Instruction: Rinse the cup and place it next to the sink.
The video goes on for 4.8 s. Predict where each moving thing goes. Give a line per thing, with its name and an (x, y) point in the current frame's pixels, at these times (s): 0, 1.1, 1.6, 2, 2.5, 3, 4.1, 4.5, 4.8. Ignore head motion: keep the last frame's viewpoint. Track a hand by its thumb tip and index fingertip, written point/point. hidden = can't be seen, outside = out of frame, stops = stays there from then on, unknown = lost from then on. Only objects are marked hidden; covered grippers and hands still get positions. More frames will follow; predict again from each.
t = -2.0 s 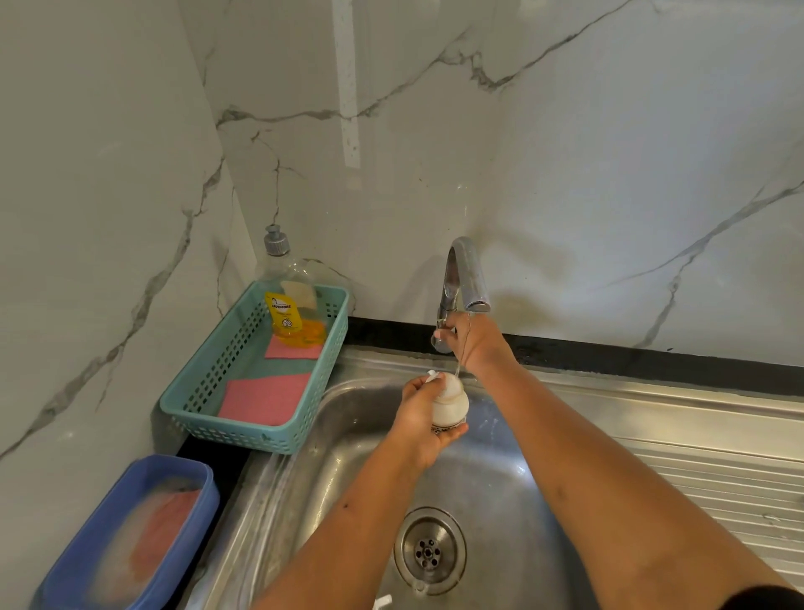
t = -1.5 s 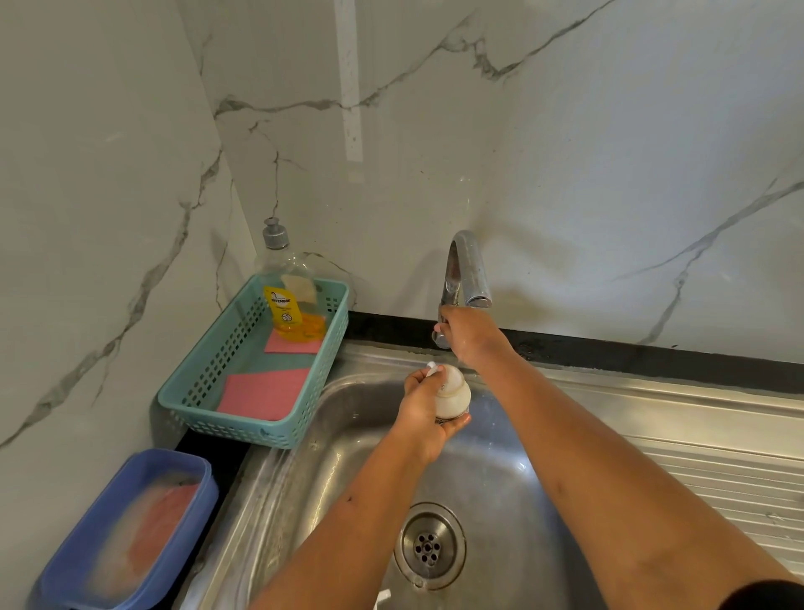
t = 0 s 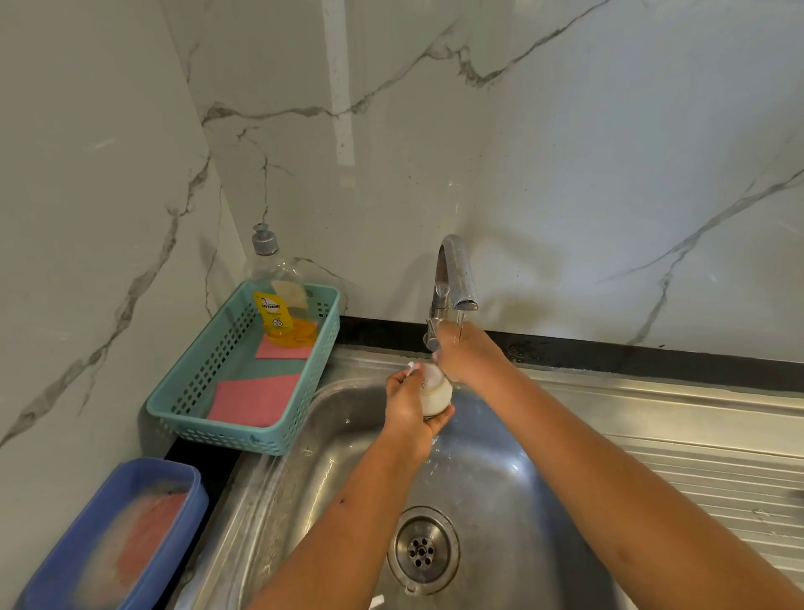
white teacup with patterned rim band: (433, 390) (433, 373) (432, 365) (442, 366) (424, 375) (436, 372) (434, 385) (438, 386) (433, 410)
left hand: (426, 366)/(424, 370) (421, 322)/(439, 341) (429, 321)/(434, 336) (455, 330)/(461, 341) (407, 330)/(411, 343) (418, 342)/(440, 351) (427, 368)/(432, 343) (438, 380)/(456, 358) (418, 401)/(448, 383)
right hand: (442, 348)/(442, 345) (423, 326)/(407, 339) (433, 312)/(432, 336) (447, 314)/(441, 322) (434, 350)/(433, 370) (434, 349)/(447, 337) (442, 375)/(446, 358) (446, 375)/(454, 373) (414, 376)/(404, 336)

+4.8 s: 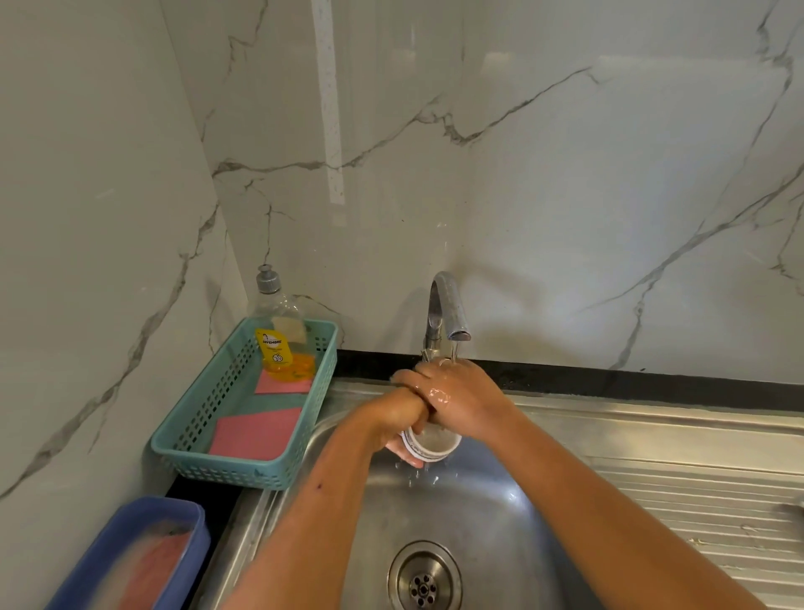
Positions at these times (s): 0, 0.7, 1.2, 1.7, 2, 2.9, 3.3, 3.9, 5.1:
white teacup with patterned rim band: (431, 438) (423, 411) (425, 420) (438, 414) (451, 414) (471, 439) (458, 436) (462, 430) (509, 522)
left hand: (417, 429)/(444, 411) (415, 400)/(430, 385) (419, 405)/(446, 395) (442, 385)/(445, 391) (455, 376)/(463, 381) (452, 411)/(469, 410) (432, 411)/(461, 418) (437, 405)/(462, 418) (497, 532)/(507, 524)
right hand: (412, 406)/(401, 367) (430, 392)/(427, 380) (449, 441)/(419, 426) (434, 404)/(431, 403) (457, 376)/(439, 386) (445, 398)/(432, 389) (432, 362)/(444, 365) (431, 363)/(440, 384) (488, 527)/(500, 467)

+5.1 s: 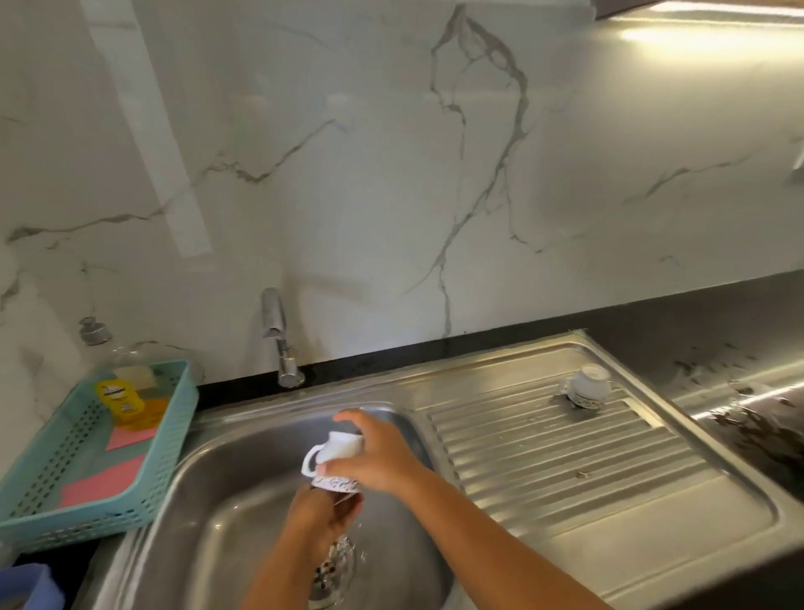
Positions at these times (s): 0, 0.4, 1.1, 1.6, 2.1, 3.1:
white teacup with patterned rim band: (338, 462) (477, 424) (567, 393) (548, 399) (550, 402) hidden
small white teacup with blue motif: hidden hidden hidden (332, 594) (332, 594) outside
left hand: (345, 480)/(350, 470) (447, 461)/(454, 445) (562, 436)/(540, 396) (553, 426)/(534, 396) (543, 424)/(515, 396) (215, 571)/(215, 558)
right hand: (317, 469)/(330, 425) (466, 438)/(471, 395) (542, 397)/(564, 369) (528, 403)/(545, 382) (537, 401)/(543, 375) outside

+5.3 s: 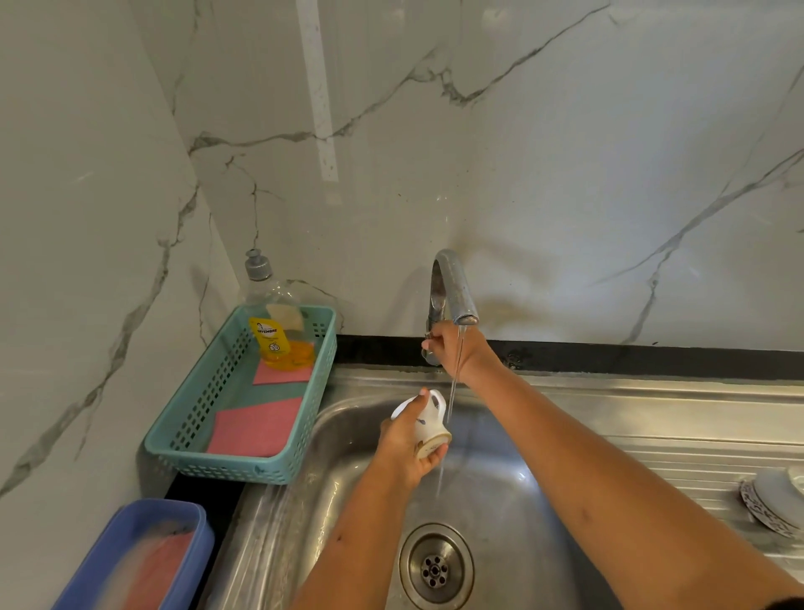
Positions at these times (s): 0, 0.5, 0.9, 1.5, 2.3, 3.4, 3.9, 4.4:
small white teacup with blue motif: (425, 423) (438, 424) (447, 430) (445, 422) (458, 398) (434, 382) (431, 395) (417, 372)
left hand: (433, 393)/(421, 411) (441, 395)/(428, 412) (449, 397)/(434, 413) (445, 380)/(439, 388) (477, 366)/(463, 365) (445, 347)/(437, 358) (446, 377)/(423, 366) (411, 345)/(386, 343)
right hand: (431, 338)/(433, 342) (464, 395)/(459, 393) (452, 397)/(449, 396) (451, 366)/(443, 379) (469, 360)/(451, 393) (446, 329)/(437, 349) (442, 384)/(440, 381) (430, 376)/(425, 360)

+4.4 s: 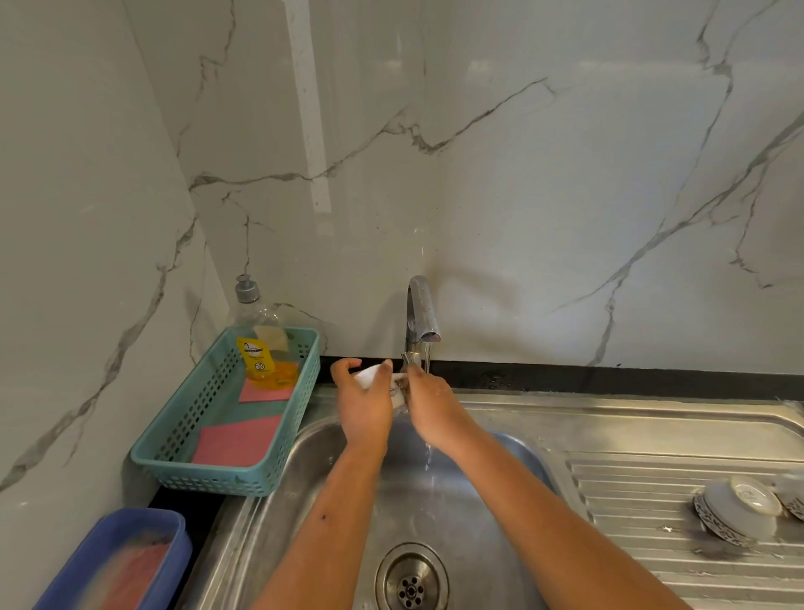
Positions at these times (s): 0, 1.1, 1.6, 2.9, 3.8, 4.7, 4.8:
small white teacup with blue motif: (387, 385) (425, 383) (414, 409) (424, 393) (412, 389) stops
left hand: (385, 362)/(362, 360) (420, 389)/(410, 367) (404, 395)/(411, 379) (408, 392)/(426, 375) (415, 389)/(393, 370) (410, 387)/(423, 376) (405, 383)/(423, 376)
right hand: (403, 391)/(399, 377) (423, 387)/(421, 393) (425, 394)/(425, 389) (419, 402)/(421, 410) (414, 396)/(406, 389) (415, 419)/(409, 410) (400, 423)/(395, 410)

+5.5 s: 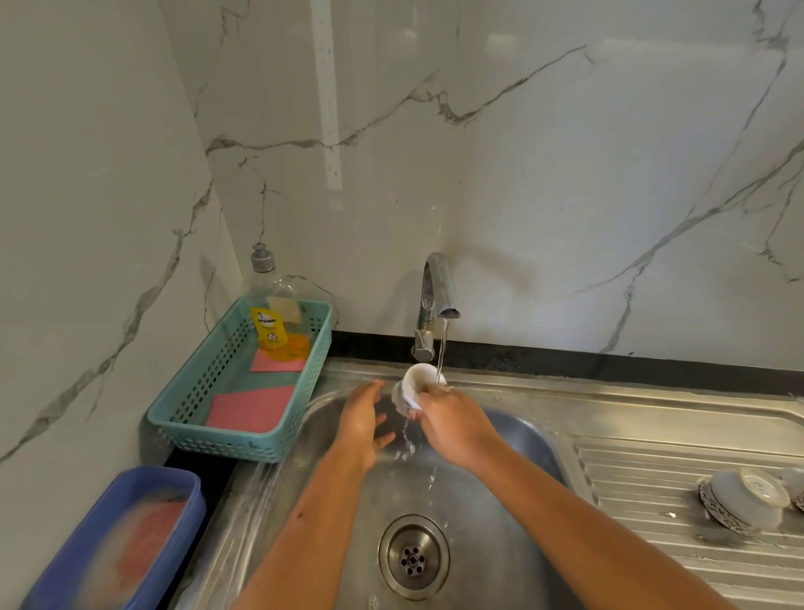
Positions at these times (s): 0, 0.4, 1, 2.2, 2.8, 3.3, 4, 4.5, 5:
small white teacup with blue motif: (418, 387) (418, 403) (430, 381) (426, 363) (445, 368) (433, 369) (431, 379) (437, 369) (437, 372)
left hand: (382, 385)/(385, 382) (406, 388)/(413, 388) (430, 353)/(432, 356) (413, 340)/(422, 352) (431, 343)/(434, 349) (414, 346)/(414, 366) (411, 357)/(416, 367) (409, 363)/(422, 359) (426, 368)/(441, 358)
right hand: (424, 410)/(417, 398) (418, 398)/(415, 398) (431, 355)/(416, 363) (418, 369)/(410, 372) (447, 349)/(427, 368) (432, 357)/(420, 364) (437, 413)/(421, 392) (416, 383)/(425, 368) (443, 433)/(428, 412)

